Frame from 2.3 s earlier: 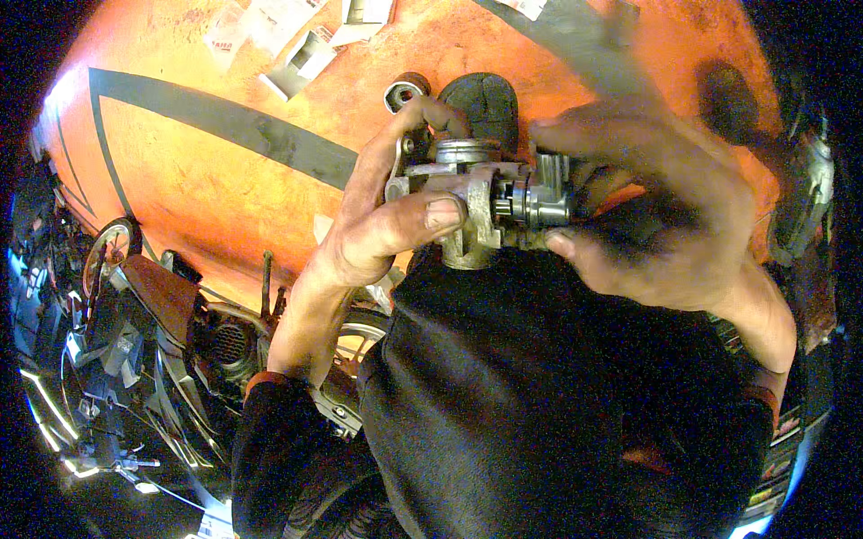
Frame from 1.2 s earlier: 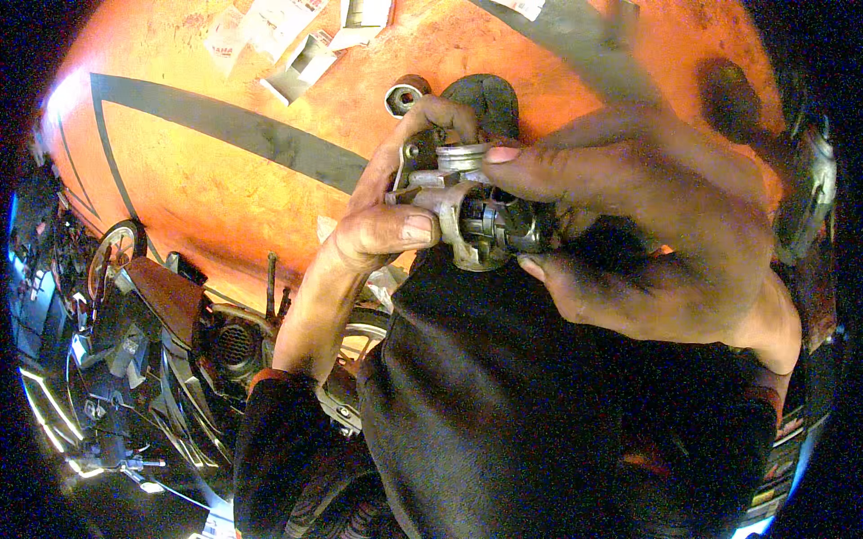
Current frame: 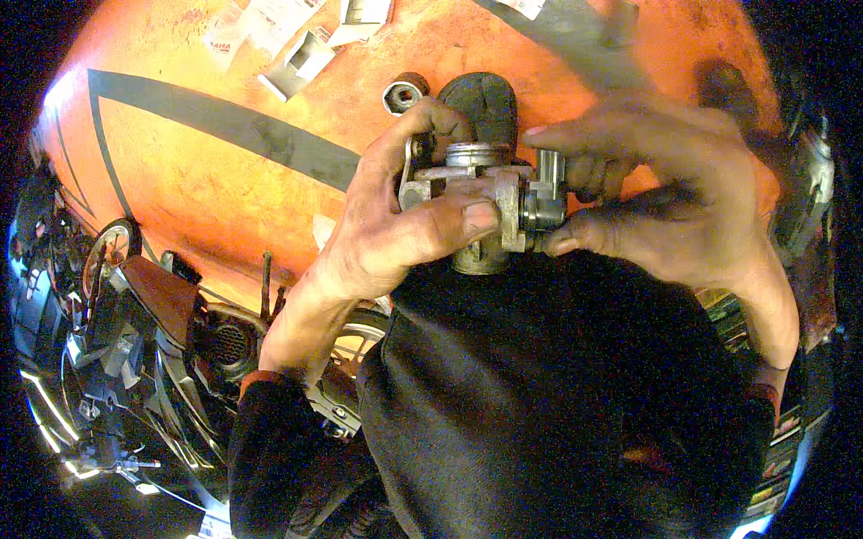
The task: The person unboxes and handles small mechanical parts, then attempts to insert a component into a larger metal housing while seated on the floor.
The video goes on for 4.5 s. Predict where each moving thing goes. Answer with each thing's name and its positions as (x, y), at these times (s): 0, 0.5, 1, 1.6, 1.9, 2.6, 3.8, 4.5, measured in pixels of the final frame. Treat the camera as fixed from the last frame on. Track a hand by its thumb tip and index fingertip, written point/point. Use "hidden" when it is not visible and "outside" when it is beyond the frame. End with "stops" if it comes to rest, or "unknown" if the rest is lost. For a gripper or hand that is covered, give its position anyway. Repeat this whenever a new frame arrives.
silver metal throttle body: (472, 202) (474, 198) (471, 195) (471, 191) (462, 189) (455, 163) (437, 145) (423, 139)
black idle control valve: (543, 203) (545, 192) (542, 194) (541, 196) (533, 194) (564, 159) (571, 140) (577, 134)
metal coil spring with plunger: hidden hidden hidden hidden hidden (510, 175) (493, 156) (480, 151)
left hand: (485, 215)/(475, 135) (486, 214)/(474, 139) (487, 218)/(464, 141) (481, 228)/(455, 146) (476, 227)/(450, 148) (471, 197)/(434, 114) (433, 191)/(413, 90) (422, 186)/(409, 96)
right hand: (569, 232)/(545, 129) (567, 238)/(546, 133) (560, 239)/(546, 138) (565, 234)/(544, 138) (560, 242)/(534, 148) (590, 191)/(571, 94) (609, 167)/(601, 113) (602, 160)/(598, 110)

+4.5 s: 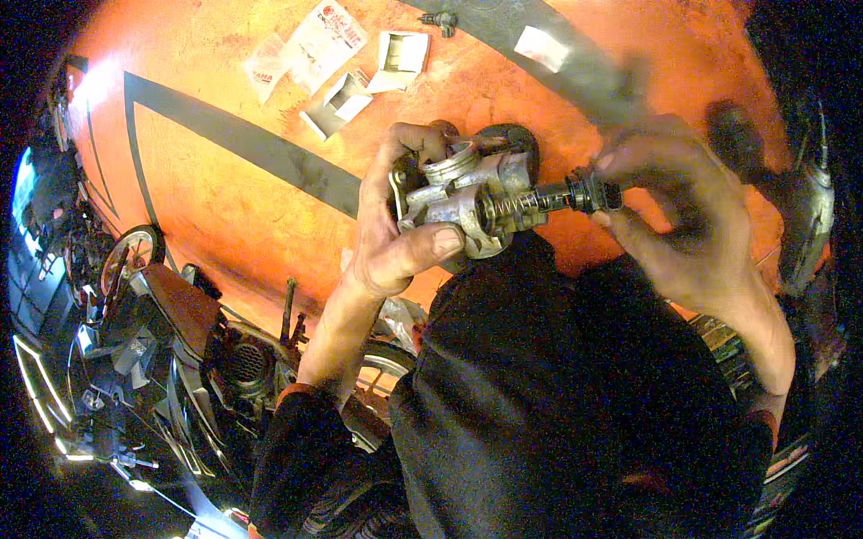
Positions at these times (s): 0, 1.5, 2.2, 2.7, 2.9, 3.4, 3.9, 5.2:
silver metal throttle body: (461, 197) (473, 95) stops
black idle control valve: (591, 191) (539, 117) (511, 146) (511, 160) (508, 161) (484, 135) (471, 139) (449, 111)
metal coil spring with plunger: (507, 206) (489, 100) (511, 110) (526, 117) (529, 115) hidden hidden hidden
black idle control valve: (441, 20) (441, 20) (441, 20) (441, 20) (441, 20) (441, 20) (441, 20) (471, 66)
left hand: (458, 236)/(445, 151) (444, 101)/(450, 84) (508, 124)/(511, 125) (512, 147)/(515, 136) (513, 147)/(517, 141) (475, 110)/(493, 113) (461, 116)/(483, 119) (432, 80)/(465, 82)
right hand: (612, 213)/(608, 171) (537, 143)/(553, 91) (541, 125)/(552, 76) (523, 136)/(527, 123) (525, 129)/(530, 119) (572, 110)/(562, 84) (524, 61)/(511, 34) (492, 83)/(483, 44)

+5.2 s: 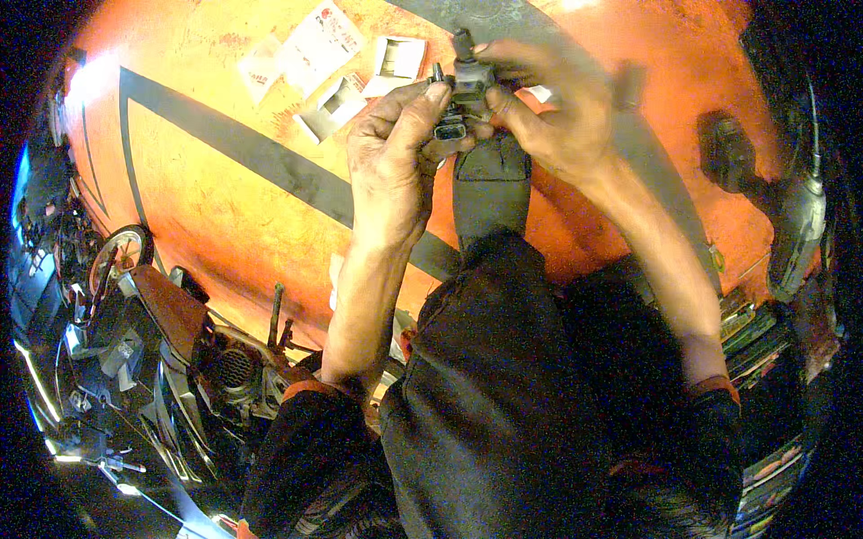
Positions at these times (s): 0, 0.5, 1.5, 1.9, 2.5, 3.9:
black idle control valve: (446, 117) (427, 121) (421, 142) (432, 142) (444, 146) (433, 138)
black idle control valve: (469, 73) (441, 65) hidden hidden hidden outside
left hand: (431, 85)/(463, 89) (416, 95)/(439, 89) (409, 124)/(417, 121) (422, 123)/(428, 121) (440, 129)/(448, 127) (404, 92)/(436, 95)
right hand: (489, 90)/(482, 51) (501, 98)/(462, 68) (579, 66)/(568, 43) (547, 66)/(543, 33) (535, 64)/(547, 37) outside

